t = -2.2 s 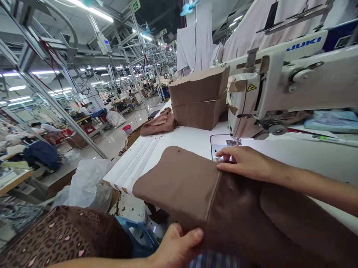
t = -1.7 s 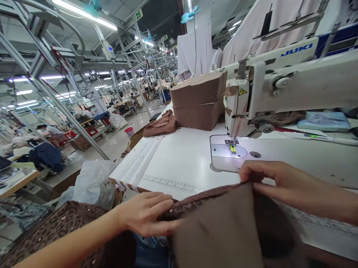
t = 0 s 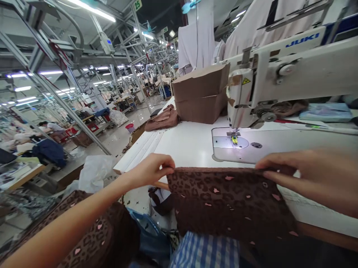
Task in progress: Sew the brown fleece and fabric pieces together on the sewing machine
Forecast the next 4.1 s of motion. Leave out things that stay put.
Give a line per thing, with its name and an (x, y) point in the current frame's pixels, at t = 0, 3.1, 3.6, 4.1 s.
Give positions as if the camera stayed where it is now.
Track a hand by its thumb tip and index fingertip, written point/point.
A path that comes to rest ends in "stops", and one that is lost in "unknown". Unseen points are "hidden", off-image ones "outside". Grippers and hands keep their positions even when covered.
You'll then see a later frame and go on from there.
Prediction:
brown fleece piece: hidden (163, 115) (163, 159) (162, 161)
left hand: (169, 171)/(171, 175) (167, 112)/(165, 112) (171, 147)/(171, 154) (176, 135)/(173, 136)

